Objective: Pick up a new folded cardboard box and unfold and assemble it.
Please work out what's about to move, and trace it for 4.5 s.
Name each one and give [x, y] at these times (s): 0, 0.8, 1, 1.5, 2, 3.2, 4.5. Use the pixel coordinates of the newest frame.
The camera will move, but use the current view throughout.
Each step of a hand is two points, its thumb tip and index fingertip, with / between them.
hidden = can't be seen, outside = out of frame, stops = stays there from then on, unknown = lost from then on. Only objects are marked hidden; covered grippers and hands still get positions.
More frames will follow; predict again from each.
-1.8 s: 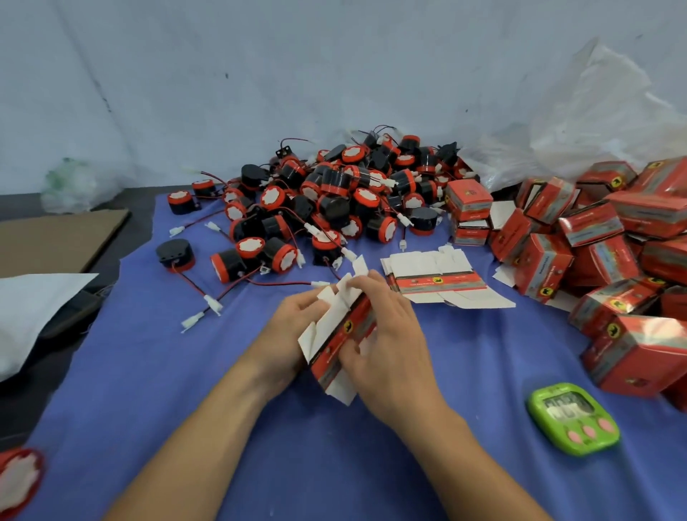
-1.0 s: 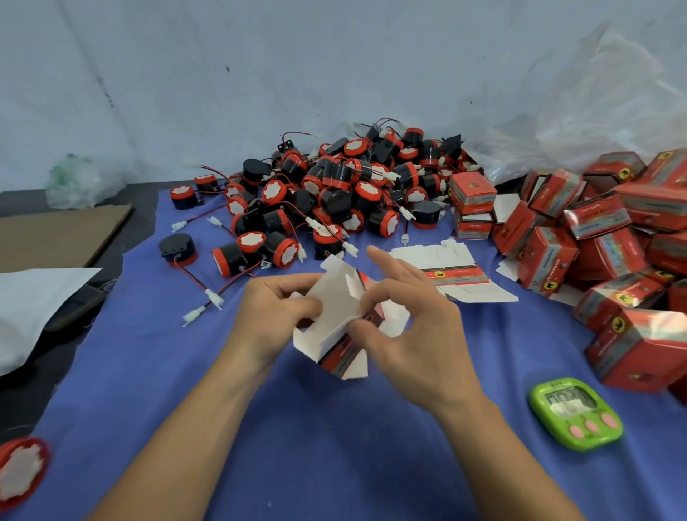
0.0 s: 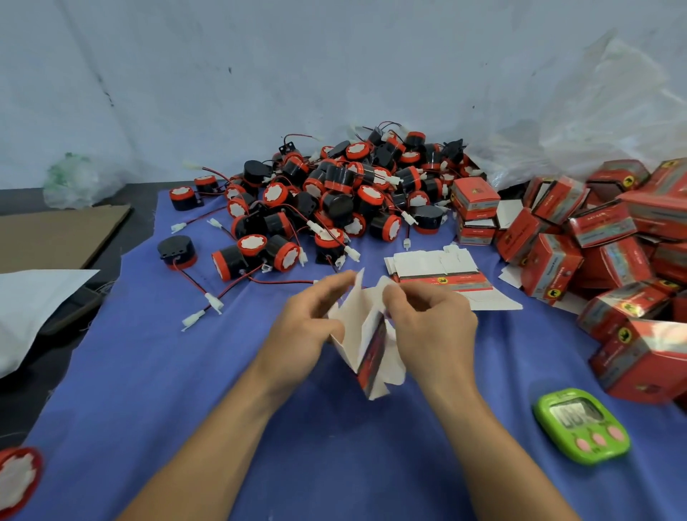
red cardboard box: [367, 336] [384, 352] [376, 322] [374, 321] [356, 317] [364, 333] [363, 322]
left hand: [336, 340]/[365, 281] [373, 315]/[392, 316] [353, 289]/[355, 285] [346, 293]/[362, 304] [325, 294]/[337, 294] [360, 341]/[380, 302] [356, 317]/[372, 285]
right hand: [393, 287]/[384, 309] [381, 287]/[377, 316] [411, 277]/[398, 311] [426, 273]/[402, 324] [354, 319]/[356, 297] [388, 319]/[374, 282] [372, 309]/[362, 296]

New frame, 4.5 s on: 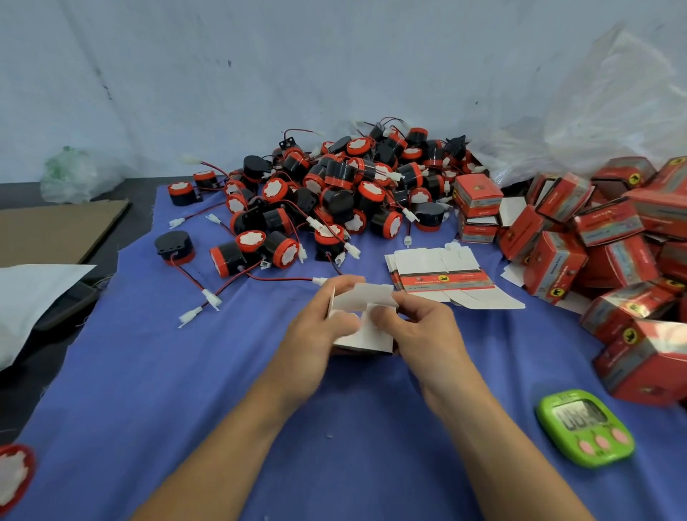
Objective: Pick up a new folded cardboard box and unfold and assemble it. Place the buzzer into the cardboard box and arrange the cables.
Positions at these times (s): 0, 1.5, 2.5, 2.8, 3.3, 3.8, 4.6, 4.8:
red cardboard box: [362, 320] [350, 338] [347, 338] [346, 329] [347, 311] [321, 317] [272, 300] [282, 303]
black and red wired buzzer: [281, 250] [281, 250] [281, 250] [281, 250] [281, 250] [281, 250] [277, 243] [300, 208]
left hand: [355, 315]/[372, 282] [346, 321]/[361, 301] [335, 300]/[354, 297] [317, 289]/[342, 290] [334, 305]/[333, 270] [297, 291]/[303, 271] [227, 288]/[242, 267] [236, 294]/[255, 279]
right hand: [371, 307]/[362, 294] [371, 317]/[362, 315] [354, 316]/[344, 313] [365, 309]/[357, 294] [376, 343]/[357, 315] [346, 350]/[324, 324] [273, 254]/[288, 252] [289, 232]/[306, 206]

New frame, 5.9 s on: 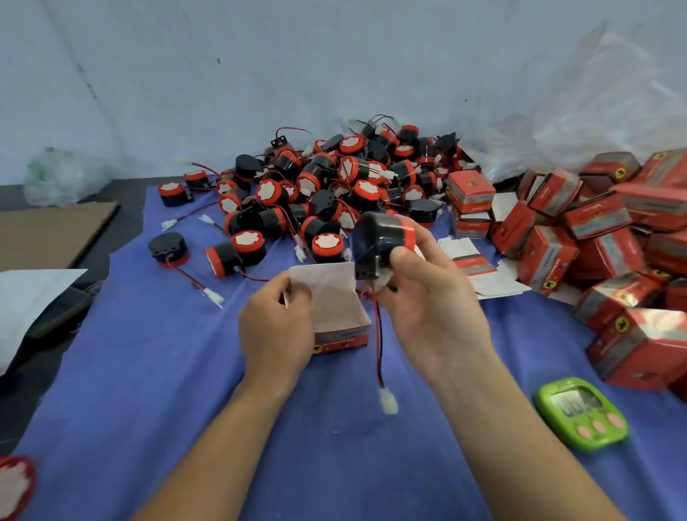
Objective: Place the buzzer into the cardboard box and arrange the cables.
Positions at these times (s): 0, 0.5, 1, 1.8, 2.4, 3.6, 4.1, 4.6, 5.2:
red cardboard box: [334, 316] [336, 318] [300, 312] [300, 312] [324, 325] [342, 349] [348, 345] [351, 323] [338, 303]
black and red wired buzzer: [383, 244] [404, 268] [402, 266] [420, 261] [464, 218] [347, 343] [341, 339] [336, 325] [330, 307]
left hand: [294, 283]/[308, 296] [297, 284]/[311, 292] [380, 309]/[376, 295] [377, 320]/[381, 286] [303, 288]/[274, 252] [312, 342]/[369, 276] [326, 331]/[355, 276] [338, 323]/[327, 267] [347, 310]/[328, 285]
right hand: [381, 261]/[383, 228] [416, 263]/[404, 261] [406, 274]/[393, 263] [432, 257]/[409, 262] [472, 231]/[452, 213] [362, 347]/[311, 337] [374, 326]/[350, 324] [394, 301]/[397, 283] [373, 322]/[349, 317]

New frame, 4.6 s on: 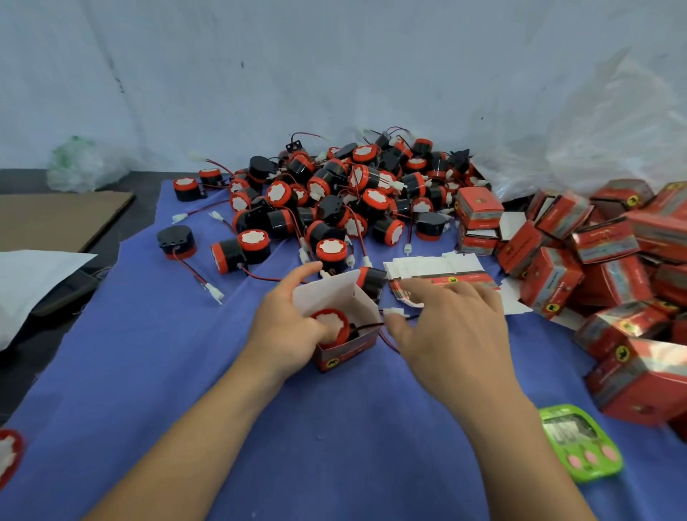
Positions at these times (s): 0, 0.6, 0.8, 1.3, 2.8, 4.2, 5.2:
red cardboard box: [346, 328] [336, 306] [344, 321] [358, 335] [356, 326] [360, 323] [364, 322]
black and red wired buzzer: [331, 328] [327, 309] [339, 321] [351, 336] [348, 329] stops
left hand: [333, 327]/[327, 270] [344, 315]/[327, 288] [348, 334]/[348, 300] [354, 357]/[361, 317] [378, 325]/[352, 304] [380, 326]/[350, 303] [390, 321]/[349, 293]
right hand: [391, 309]/[396, 292] [368, 328]/[344, 321] [372, 315]/[367, 324] [399, 327]/[382, 334] [391, 325]/[375, 322] [404, 331]/[375, 342] [380, 301]/[376, 292]

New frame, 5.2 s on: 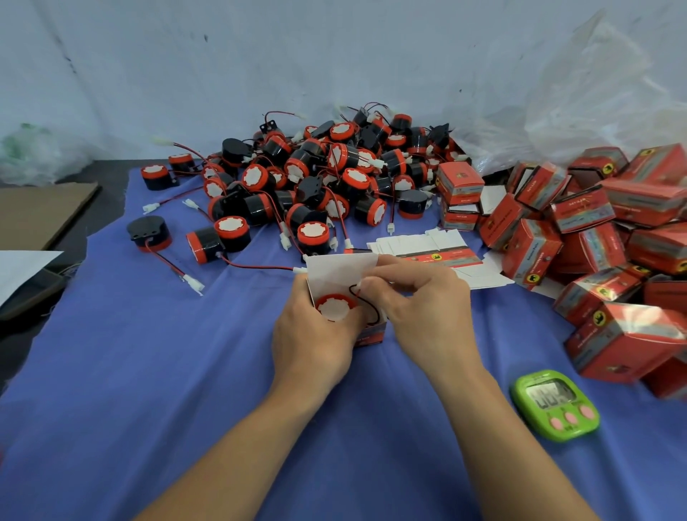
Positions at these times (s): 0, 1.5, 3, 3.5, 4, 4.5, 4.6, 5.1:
red cardboard box: [349, 304] [358, 301] [359, 319] [357, 316] [351, 325] [352, 336] stops
black and red wired buzzer: [335, 308] [347, 312] [345, 315] [344, 313] [345, 325] hidden hidden hidden
left hand: [375, 302]/[333, 277] [378, 313]/[335, 244] [319, 280]/[346, 279] [324, 281]/[338, 267] [333, 310]/[356, 289] [330, 323]/[351, 308] [316, 345]/[351, 310] [343, 351]/[343, 310]
right hand: [364, 282]/[359, 273] [388, 338]/[376, 340] [371, 308]/[375, 298] [376, 285]/[380, 296] [370, 298]/[352, 292] [401, 322]/[365, 309] [391, 324]/[363, 312] [372, 346]/[364, 307]

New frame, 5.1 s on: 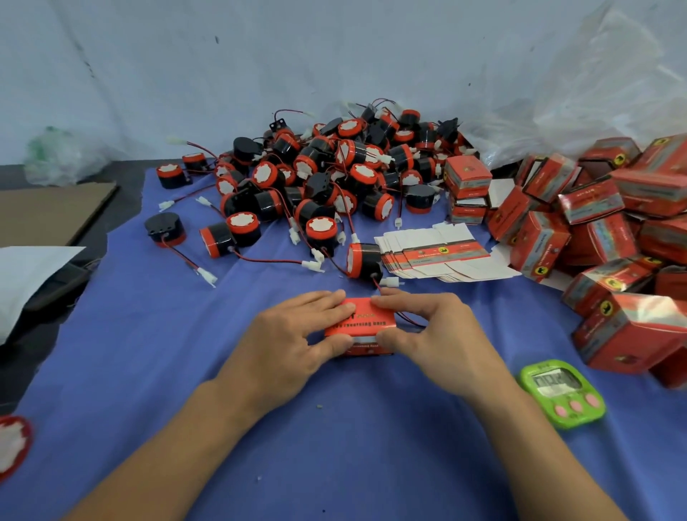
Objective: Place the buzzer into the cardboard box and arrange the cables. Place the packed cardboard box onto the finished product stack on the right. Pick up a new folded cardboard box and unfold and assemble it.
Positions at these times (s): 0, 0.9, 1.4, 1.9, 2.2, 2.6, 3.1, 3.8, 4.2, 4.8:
red cardboard box: [361, 325] [366, 325] [360, 321] [359, 323] [357, 317] [355, 320] outside outside stops
flat red cardboard box: [443, 254] [443, 254] [443, 254] [443, 254] [443, 254] [443, 254] [443, 254] [408, 253] [401, 246] [362, 265]
left hand: [350, 341]/[350, 301] [344, 345]/[368, 296] [352, 314]/[355, 277] [353, 350]/[359, 300] [340, 339]/[346, 286] [348, 341]/[335, 269] [298, 304]/[286, 250] [301, 310]/[312, 273] [311, 319]/[333, 309] [296, 260]/[306, 240]
right hand: [379, 336]/[371, 298] [386, 330]/[376, 297] [381, 317]/[376, 287] [384, 340]/[360, 299] [369, 337]/[354, 281] [359, 346]/[358, 315] [468, 220]/[455, 214] [415, 267]/[430, 230] [426, 273]/[409, 265] [381, 288]/[370, 281]

